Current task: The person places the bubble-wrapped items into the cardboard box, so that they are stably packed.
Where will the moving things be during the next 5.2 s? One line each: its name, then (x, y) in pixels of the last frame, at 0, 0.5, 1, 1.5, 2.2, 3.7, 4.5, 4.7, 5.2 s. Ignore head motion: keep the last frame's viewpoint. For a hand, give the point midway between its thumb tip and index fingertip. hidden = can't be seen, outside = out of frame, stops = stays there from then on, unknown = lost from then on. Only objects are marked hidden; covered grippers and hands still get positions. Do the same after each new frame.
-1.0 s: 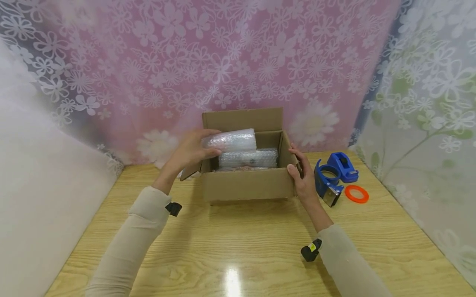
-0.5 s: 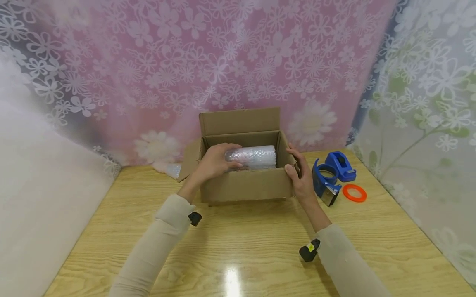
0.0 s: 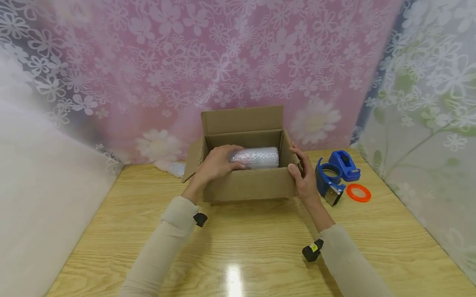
bubble-wrapped white cylinder: (254, 158) (248, 168) stops
flat bubble-wrapped bundle: (172, 168) (172, 168) (172, 168) (172, 168) (174, 187) (159, 140) (209, 133) (224, 138) (251, 153)
left hand: (250, 157) (236, 140) (188, 144) (184, 166) (184, 178) (155, 144) (201, 136) (216, 140) (242, 151)

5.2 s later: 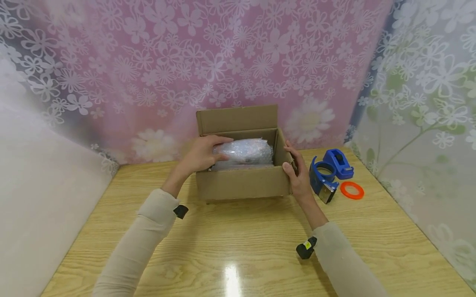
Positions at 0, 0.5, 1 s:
left hand: (237, 150) (246, 156) (243, 153)

